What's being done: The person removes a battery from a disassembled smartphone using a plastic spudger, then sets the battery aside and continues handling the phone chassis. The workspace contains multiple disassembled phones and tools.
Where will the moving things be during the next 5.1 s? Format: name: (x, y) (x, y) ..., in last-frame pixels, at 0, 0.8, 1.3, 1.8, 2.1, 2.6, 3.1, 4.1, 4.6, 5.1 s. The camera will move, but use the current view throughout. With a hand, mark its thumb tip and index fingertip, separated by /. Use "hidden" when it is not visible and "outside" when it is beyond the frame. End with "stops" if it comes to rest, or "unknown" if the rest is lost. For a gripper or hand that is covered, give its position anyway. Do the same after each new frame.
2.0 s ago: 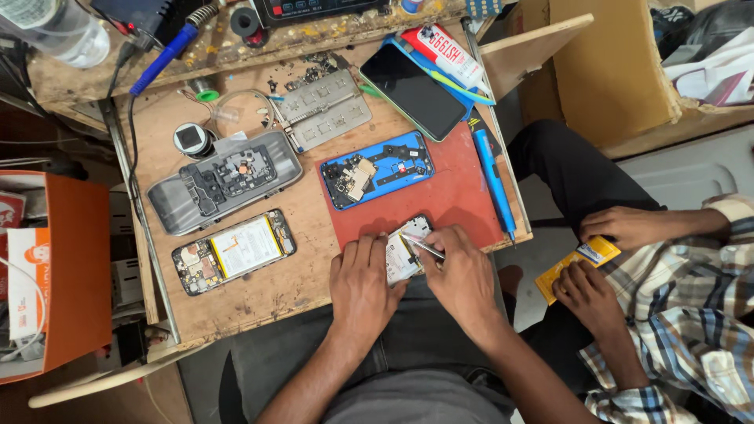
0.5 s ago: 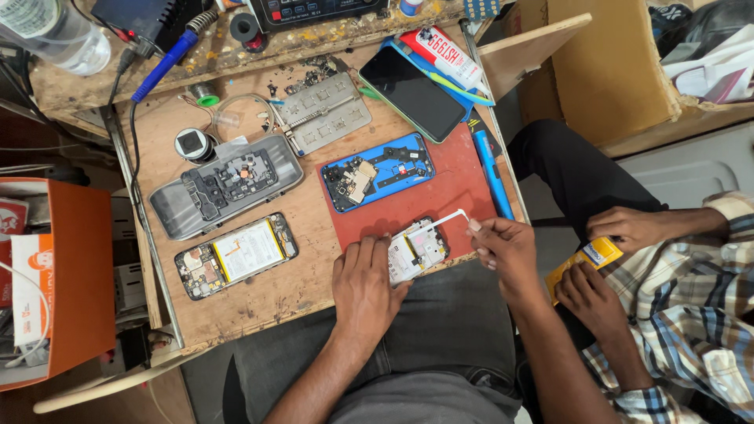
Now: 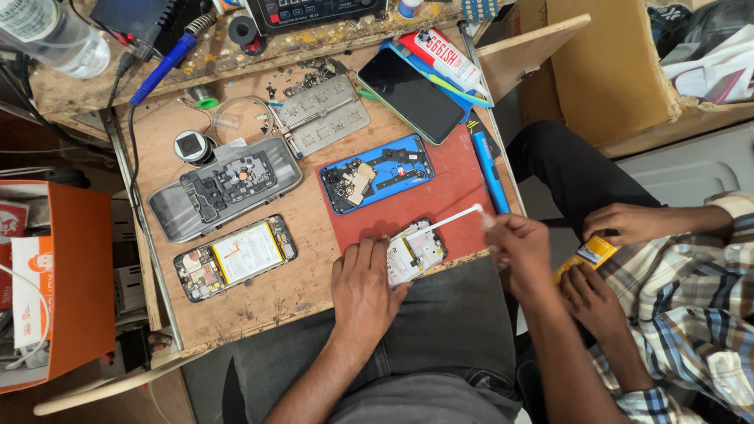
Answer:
metal tweezers: (491, 221) (425, 245) (429, 246) (453, 237) (471, 228) (499, 217) (464, 232) (430, 247) (450, 240) hidden
white adhesive strip: (445, 220) (402, 236) (407, 237) (422, 229) (432, 224) (449, 218) (431, 226) (407, 239) (418, 228) (524, 192)
right hand: (488, 224)/(483, 227) (430, 250)/(432, 243) (429, 250)/(433, 250) (455, 236)/(449, 241) (470, 225)/(467, 233) (498, 217)/(493, 220) (454, 238)/(464, 227) (423, 250)/(435, 244) (447, 236)/(445, 241) (527, 205)/(524, 213)

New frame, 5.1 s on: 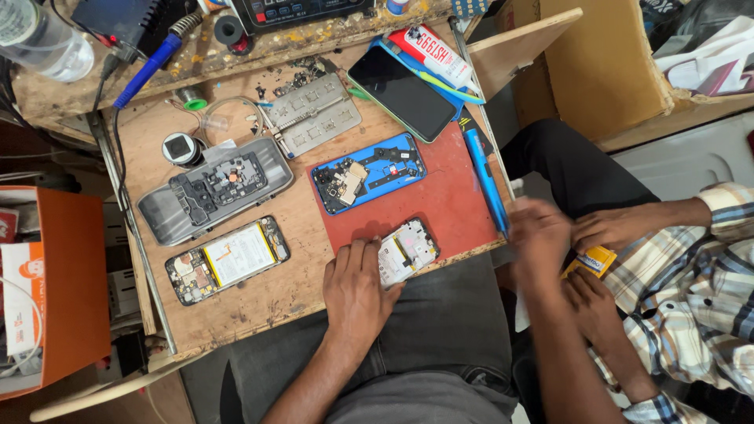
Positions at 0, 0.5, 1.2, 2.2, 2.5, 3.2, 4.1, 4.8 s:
phone chassis with white battery and pale frame: (389, 259) (385, 256) (377, 260) stops
metal tweezers: hidden hidden hidden (437, 279) (416, 270) (416, 270) (412, 267) (401, 271)
white adhesive strip: (517, 187) (465, 243) (375, 341) (310, 225) stops
left hand: (398, 288)/(377, 238) (395, 283)/(371, 232) (387, 339)/(387, 337) (332, 250)/(324, 237) (381, 299)/(369, 250) (378, 294)/(367, 250) stops
right hand: (519, 201)/(517, 208) (500, 211)/(496, 208) (398, 353)/(399, 361) (423, 281)/(425, 266) (406, 271)/(403, 255) (404, 269)/(403, 257) (399, 267)/(400, 255) (397, 271)/(402, 263)

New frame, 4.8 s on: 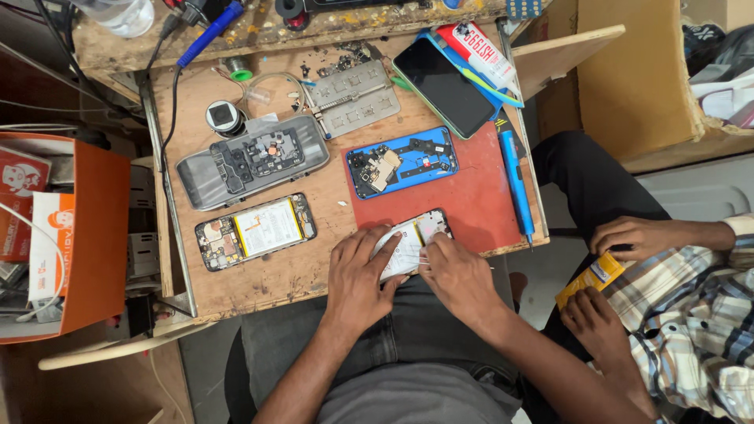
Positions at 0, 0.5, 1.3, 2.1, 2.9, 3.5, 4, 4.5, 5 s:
phone chassis with white battery and pale frame: (402, 247) (403, 246) (409, 235) stops
metal tweezers: (426, 261) (449, 243) (471, 221) (461, 231) (449, 228) (452, 229) (462, 234) (469, 230) (472, 217)
left hand: (402, 280)/(396, 235) (403, 276)/(395, 231) (425, 218)/(425, 215) (434, 215)/(429, 211) (434, 234)/(434, 215) (435, 253)/(413, 204) (424, 259)/(399, 211) (423, 259)/(401, 214) (422, 260)/(401, 217)
right hand: (422, 262)/(429, 254) (441, 243)/(445, 233) (467, 224)/(462, 200) (452, 232)/(452, 219) (453, 225)/(449, 221) (456, 226)/(457, 220) (458, 233)/(462, 227) (460, 228)/(463, 222) (471, 219)/(474, 215)

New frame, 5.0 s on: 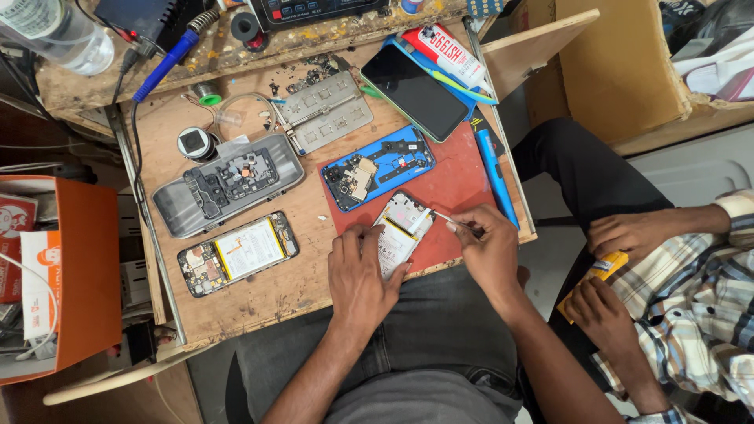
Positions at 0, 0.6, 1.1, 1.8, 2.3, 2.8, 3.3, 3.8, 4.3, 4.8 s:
metal tweezers: (452, 220) (433, 237) (437, 243) (449, 234) (462, 216) (456, 221) (442, 242) (441, 246) (454, 235) (477, 210)
white adhesive strip: (421, 220) (416, 235) (416, 237) (422, 231) (427, 217) (423, 225) (418, 237) (418, 241) (424, 234) (437, 216)
right hand: (451, 223)/(454, 218) (435, 234)/(439, 231) (435, 247)/(442, 242) (441, 233)/(446, 232) (461, 217)/(464, 216) (459, 221)/(462, 219) (436, 246)/(443, 236) (436, 249)/(440, 243) (451, 231)/(453, 237) (479, 209)/(479, 217)

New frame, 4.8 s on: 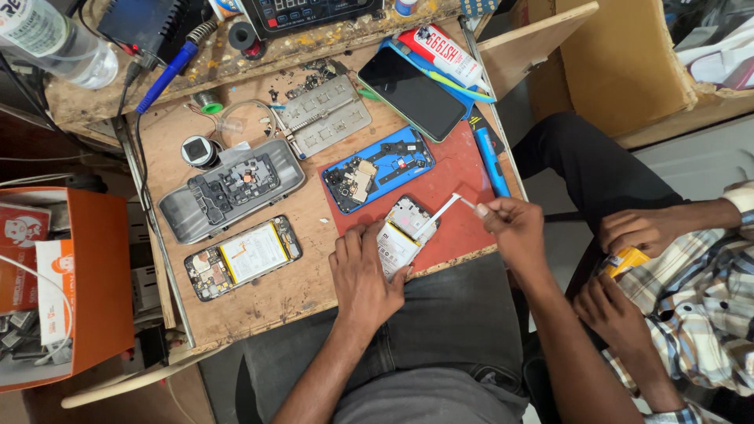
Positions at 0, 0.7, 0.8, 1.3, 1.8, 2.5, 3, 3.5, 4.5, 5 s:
metal tweezers: (477, 208) (454, 236) (452, 237) (445, 241) (442, 246) (455, 225) (495, 195) (455, 237) (443, 247) (470, 214)
white adhesive strip: (437, 216) (424, 237) (424, 238) (422, 239) (419, 242) (424, 227) (448, 208) (427, 236) (419, 245) (433, 219)
right hand: (479, 208)/(479, 215) (441, 239)/(449, 234) (444, 240)/(445, 232) (442, 245)/(445, 236) (436, 250)/(445, 241) (454, 220)/(458, 225) (496, 194)/(495, 202) (443, 237)/(450, 233) (441, 249)/(442, 246) (466, 216)/(469, 216)

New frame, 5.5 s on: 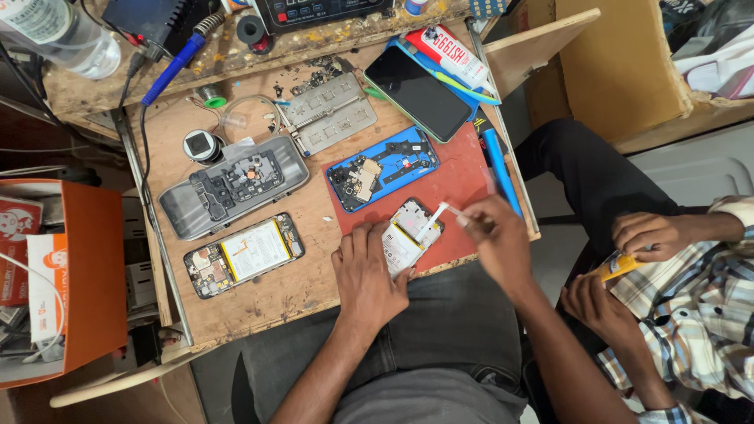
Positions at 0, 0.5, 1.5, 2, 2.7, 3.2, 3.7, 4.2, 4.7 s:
metal tweezers: (463, 216) (448, 248) (441, 243) (456, 241) (495, 207) (449, 240) (442, 242) (446, 249) (454, 241)
white adhesive strip: (431, 220) (424, 243) (423, 243) (430, 238) (448, 215) (429, 238) (427, 243) (424, 245) (428, 239)
right hand: (462, 217)/(466, 216) (437, 251)/(447, 245) (442, 244)/(446, 239) (445, 240)/(450, 240) (490, 209)/(494, 208) (451, 234)/(453, 234) (445, 240)/(450, 238) (440, 246)/(445, 245) (439, 244)/(440, 227)

